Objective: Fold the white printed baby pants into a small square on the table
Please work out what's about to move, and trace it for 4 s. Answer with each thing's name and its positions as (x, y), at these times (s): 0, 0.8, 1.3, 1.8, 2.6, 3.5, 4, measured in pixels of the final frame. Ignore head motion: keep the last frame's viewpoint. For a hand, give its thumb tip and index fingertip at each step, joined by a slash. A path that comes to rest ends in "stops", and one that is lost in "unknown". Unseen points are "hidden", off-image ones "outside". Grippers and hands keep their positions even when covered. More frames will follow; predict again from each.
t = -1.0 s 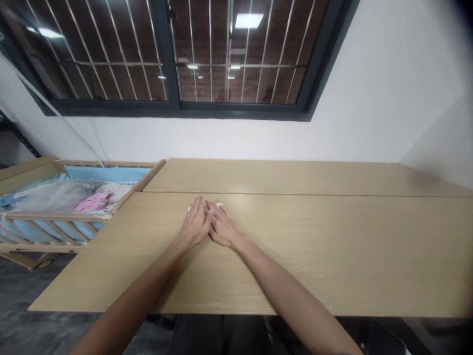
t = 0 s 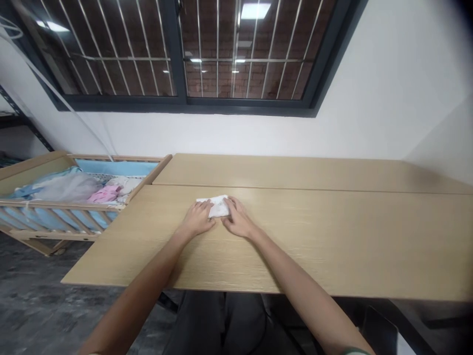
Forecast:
white printed baby pants: (214, 206) (222, 207) (221, 215) (223, 213) (221, 214) (180, 270) outside
left hand: (212, 217)/(214, 205) (215, 204)/(213, 199) (213, 214)/(213, 204) (219, 218)/(215, 206) (237, 240)/(226, 231) (169, 273)/(165, 274) unknown
right hand: (224, 218)/(224, 197) (225, 203)/(226, 196) (229, 204)/(229, 211) (227, 203)/(225, 193) (217, 201)/(213, 194) (187, 249)/(190, 242) outside

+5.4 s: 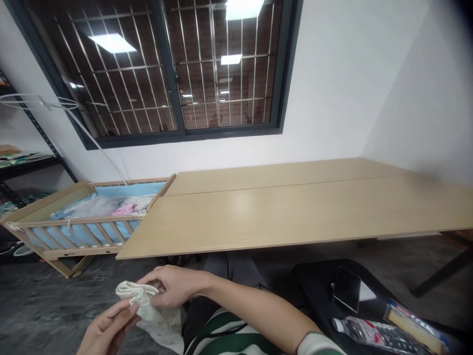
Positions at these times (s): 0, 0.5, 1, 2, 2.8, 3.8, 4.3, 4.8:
white printed baby pants: (148, 311) (151, 286) (208, 250) (222, 231) (223, 223) (213, 219) (206, 226) (203, 218)
right hand: (148, 307)/(133, 291) (197, 243)/(185, 241) (244, 206)/(243, 203) (233, 198)/(232, 198) (233, 193)/(234, 193) (221, 187)/(224, 184) (201, 196)/(202, 193) (186, 242)/(175, 232)

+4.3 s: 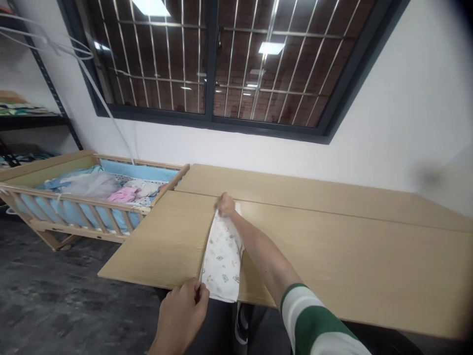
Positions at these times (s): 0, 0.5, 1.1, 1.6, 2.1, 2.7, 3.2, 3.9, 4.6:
white printed baby pants: (223, 252) (224, 246) (222, 254) (235, 249) (244, 262) (238, 239) (241, 239) (238, 241) (237, 225)
left hand: (199, 285)/(197, 302) (232, 318)/(227, 290) (229, 311)/(227, 288) (231, 301)/(236, 293) (229, 316)/(245, 315) (232, 211)/(232, 215) (251, 278)/(237, 264) (227, 266)/(232, 261) (229, 225)/(223, 214)
right hand: (219, 203)/(220, 199) (199, 287)/(183, 263) (219, 208)/(215, 200) (235, 247)/(230, 242) (262, 309)/(254, 310) (243, 214)/(243, 216) (227, 260)/(213, 248) (238, 225)/(233, 215) (247, 221)/(248, 221)

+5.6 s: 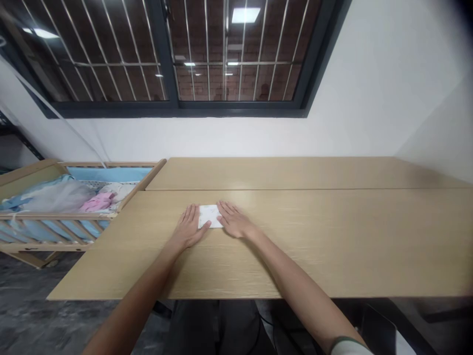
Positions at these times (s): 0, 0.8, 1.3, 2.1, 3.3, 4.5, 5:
white printed baby pants: (210, 216) (210, 215) (216, 226) (215, 225) outside hidden outside
left hand: (208, 222)/(198, 205) (201, 216)/(196, 205) (206, 231)/(209, 229) (218, 244)/(222, 237) outside unknown
right hand: (217, 217)/(216, 202) (221, 204)/(225, 198) (221, 207)/(224, 205) (215, 211)/(211, 203) outside unknown

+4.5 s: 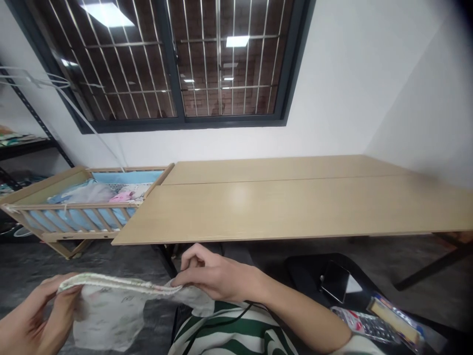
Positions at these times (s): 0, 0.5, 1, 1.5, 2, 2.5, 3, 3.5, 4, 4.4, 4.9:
white printed baby pants: (126, 306) (203, 236) (221, 219) (220, 222) (219, 218) (219, 215) (219, 216) (219, 214) (219, 214) (218, 213) (205, 218)
right hand: (191, 279)/(173, 282) (238, 216)/(235, 209) (239, 190)/(237, 192) (233, 187)/(232, 188) (234, 185)/(233, 187) (234, 185)/(233, 187) (233, 186)/(234, 187) (234, 187)/(234, 187) (233, 186)/(234, 187) (233, 185)/(233, 184) (205, 182)/(205, 178)

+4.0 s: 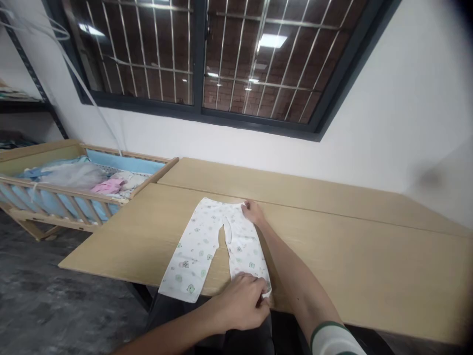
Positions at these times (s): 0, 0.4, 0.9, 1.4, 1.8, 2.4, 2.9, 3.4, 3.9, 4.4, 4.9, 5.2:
white printed baby pants: (220, 244) (219, 244) (199, 250) (193, 248) (195, 245) (215, 243) (217, 250) (219, 241) (222, 239) (220, 239) (219, 239) (222, 232)
left hand: (265, 301)/(264, 298) (262, 297)/(259, 298) (186, 282)/(180, 299) (181, 307)/(182, 276) (187, 306)/(186, 278) (211, 296)/(211, 272) (188, 305)/(212, 298) (212, 213)/(215, 214) (221, 241)/(219, 228) (223, 277)/(215, 255) (202, 261)/(209, 257) (206, 240)/(208, 242)
right hand: (243, 205)/(244, 207) (243, 204)/(243, 203) (209, 192)/(210, 188) (160, 234)/(158, 217) (179, 254)/(170, 239) (217, 203)/(214, 193) (231, 304)/(215, 299) (230, 220)/(231, 213) (226, 220)/(226, 208) (211, 235)/(205, 222) (224, 231)/(220, 224) (233, 265)/(227, 242)

